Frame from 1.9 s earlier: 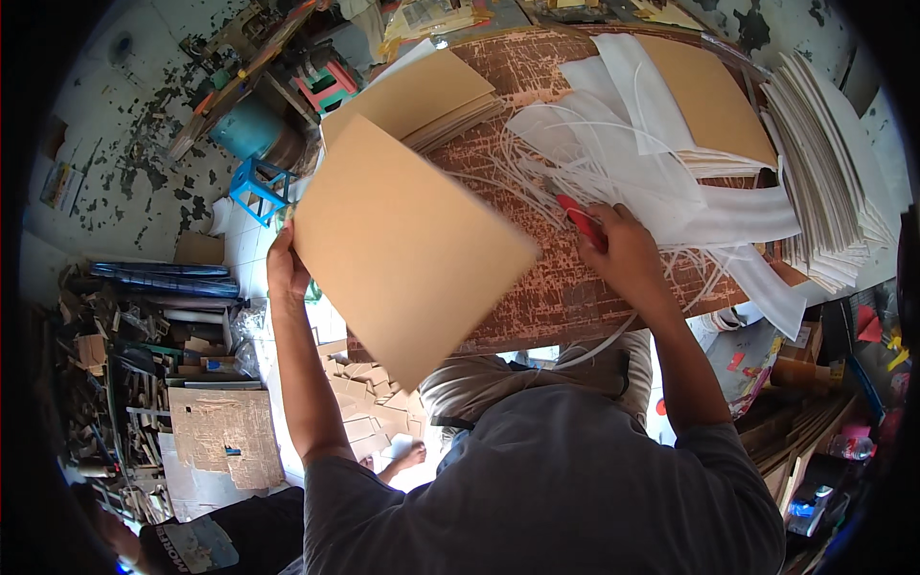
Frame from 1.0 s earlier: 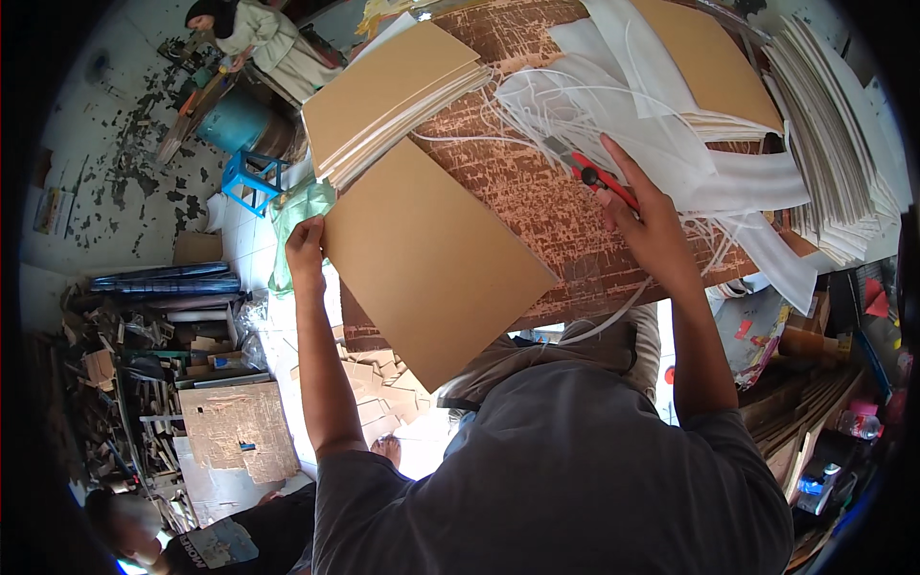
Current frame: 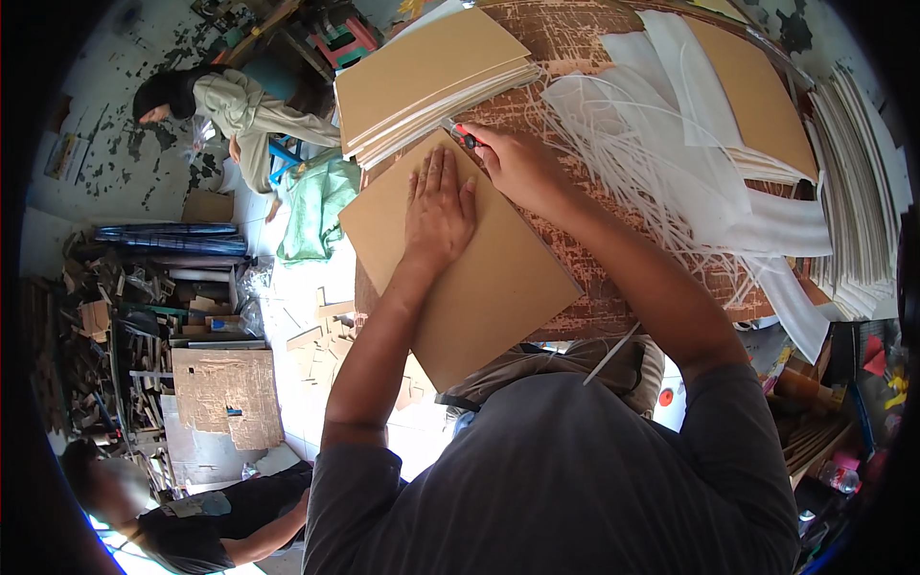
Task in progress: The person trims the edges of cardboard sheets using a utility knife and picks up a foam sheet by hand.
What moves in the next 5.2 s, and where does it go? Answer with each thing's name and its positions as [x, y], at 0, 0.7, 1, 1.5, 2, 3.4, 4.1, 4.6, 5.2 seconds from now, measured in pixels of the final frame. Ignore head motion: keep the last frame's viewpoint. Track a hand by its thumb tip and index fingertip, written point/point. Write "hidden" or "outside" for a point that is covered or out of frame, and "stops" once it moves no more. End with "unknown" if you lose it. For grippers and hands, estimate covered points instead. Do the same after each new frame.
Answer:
red utility knife: [466, 137] [463, 143] [464, 140] [464, 142] [484, 165] [557, 249] [575, 275] [603, 316] [638, 299]
right hand: [480, 148]/[466, 127] [477, 151]/[459, 127] [479, 151]/[462, 129] [477, 153]/[459, 132] [494, 171]/[479, 146] [578, 274]/[557, 230] [603, 316]/[583, 269] [634, 370]/[613, 312] [650, 354]/[646, 301]

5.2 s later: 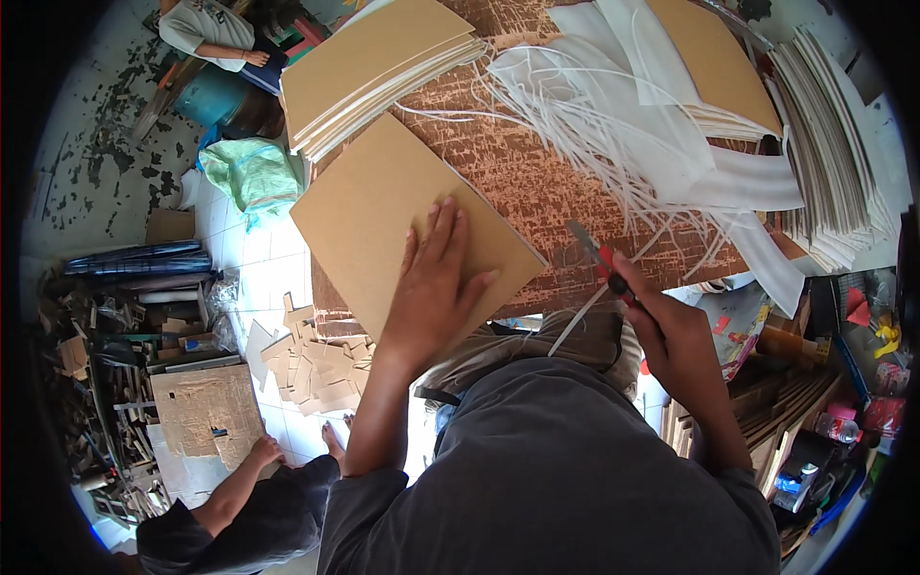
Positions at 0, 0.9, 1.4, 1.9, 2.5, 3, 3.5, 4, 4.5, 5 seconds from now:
foam-backed cardboard sheet: [411, 241] [410, 246] [409, 246] [399, 250] [392, 240] [432, 248] stops
red utility knife: [607, 264] [559, 260] [584, 259] [656, 245] [663, 233] [627, 237] [529, 159] [522, 160] [520, 165] [559, 233]
thin white foam strip: [474, 191] [497, 212] [561, 207] hidden hidden hidden hidden hidden hidden hidden
left hand: [490, 270]/[451, 206] [331, 259]/[320, 255] [320, 248]/[315, 242] [300, 237]/[300, 230] [312, 173]/[319, 142] [423, 173]/[426, 142] [508, 213]/[482, 162] stops
right hand: [626, 320]/[615, 265] [585, 288]/[567, 242] [617, 292]/[600, 252] [676, 280]/[669, 239] [676, 268]/[680, 224] [635, 276]/[647, 224] [542, 189]/[539, 147] [537, 185]/[529, 146] [537, 189]/[528, 151] [581, 274]/[573, 221]

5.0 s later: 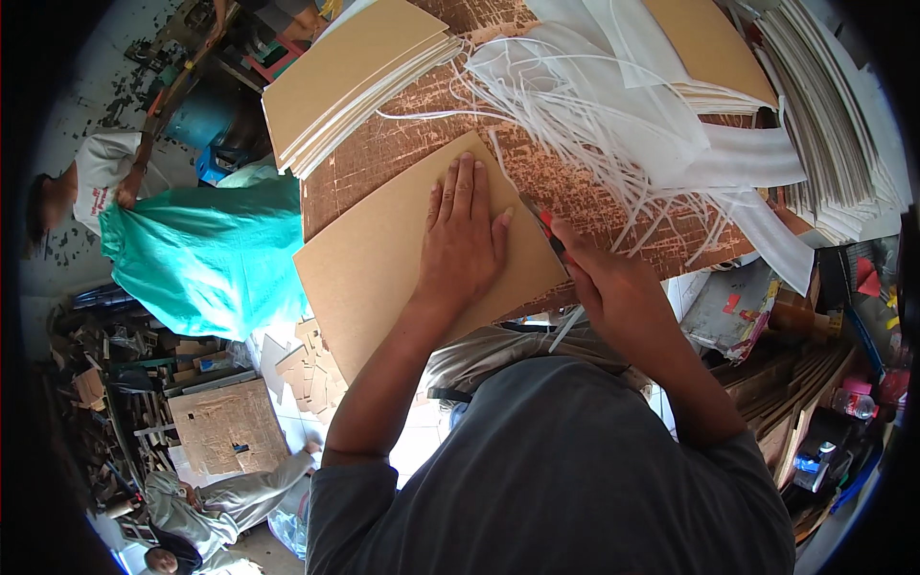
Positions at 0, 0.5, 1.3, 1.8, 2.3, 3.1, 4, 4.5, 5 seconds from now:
foam-backed cardboard sheet: [425, 254] [424, 258] [427, 258] [427, 261] [423, 258] [425, 256] [410, 260] [401, 245] [399, 243]
red utility knife: [551, 230] [563, 252] [583, 288] [599, 323] [615, 235] [611, 194] [680, 200] [659, 206] [600, 290]
thin white foam strip: [566, 325] [566, 325] [566, 325] [566, 325] [566, 325] [566, 325] [566, 325] [566, 325] [555, 348]
thin white foam strip: [503, 165] [503, 165] [503, 165] [503, 165] [503, 165] [544, 167] hidden hidden hidden
left hand: [504, 212]/[475, 163] [504, 212]/[475, 162] [528, 272]/[505, 220] [528, 269]/[505, 217] [429, 269]/[401, 233] [315, 303]/[310, 294] [284, 300]/[285, 288] [295, 320]/[294, 303] [304, 313]/[304, 300]
right hand: [577, 271]/[564, 217] [585, 292]/[575, 245] [609, 345]/[599, 283] [620, 379]/[610, 318] [626, 277]/[626, 233] [614, 215]/[619, 206] [667, 222]/[665, 219] [649, 232]/[649, 226] [591, 319]/[583, 291]

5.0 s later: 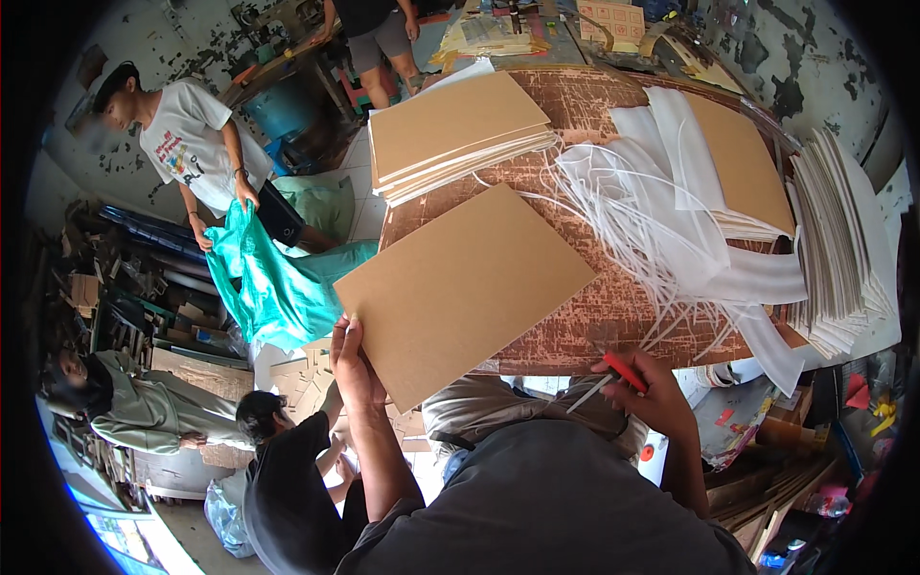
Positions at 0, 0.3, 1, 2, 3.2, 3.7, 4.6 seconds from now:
foam-backed cardboard sheet: [460, 290] [461, 290] [453, 287] [519, 321] [427, 297] stops
red utility knife: [621, 368] [624, 367] [703, 266] [661, 311] [670, 273] [660, 276] [608, 283]
thin white foam strip: [591, 391] [583, 390] [614, 271] hidden hidden hidden hidden
left hand: [356, 321]/[358, 310] [359, 321]/[361, 311] [371, 352]/[366, 327] [411, 354]/[442, 326] [410, 350]/[410, 334] stops
right hand: [608, 390]/[607, 367] [605, 390]/[610, 371] [668, 287]/[671, 292] [618, 355]/[649, 349] [649, 290]/[641, 273] [643, 294]/[642, 272] [605, 303]/[623, 289]

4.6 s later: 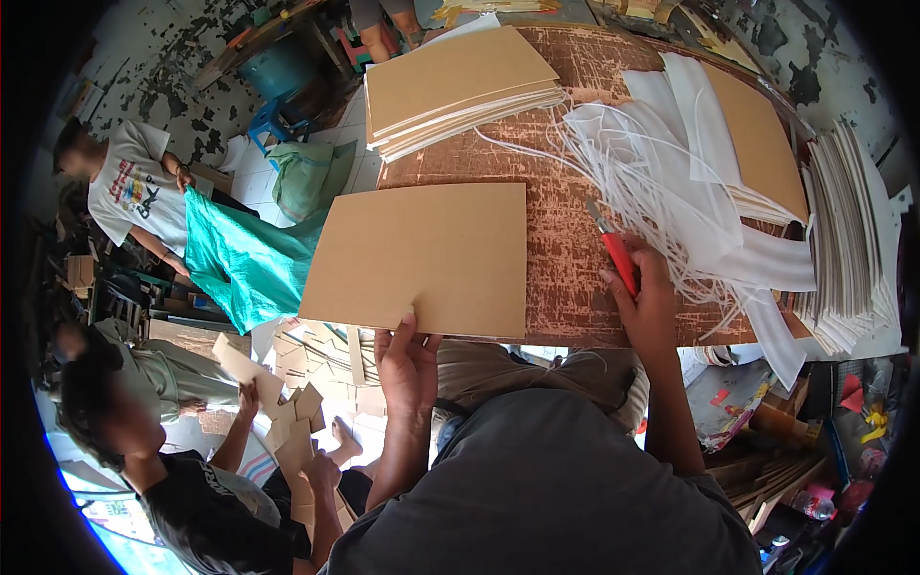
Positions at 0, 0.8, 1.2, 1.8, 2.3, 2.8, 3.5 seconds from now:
foam-backed cardboard sheet: [420, 259] [263, 172] [442, 181] [533, 207] [561, 179] [534, 190] [538, 240]
red utility knife: [614, 252] [596, 256] [591, 241] hidden hidden hidden hidden
left hand: [407, 315]/[401, 298] [314, 246]/[299, 230] [352, 230]/[351, 189] [405, 229]/[345, 190] [498, 252]/[458, 200] [446, 225]/[428, 190] [360, 239]/[356, 216]
right hand: [610, 272]/[630, 258] [624, 268]/[636, 251] [653, 286]/[621, 229] [637, 288]/[629, 250] [638, 282]/[635, 246] [626, 298]/[623, 264] [671, 316]/[661, 277]

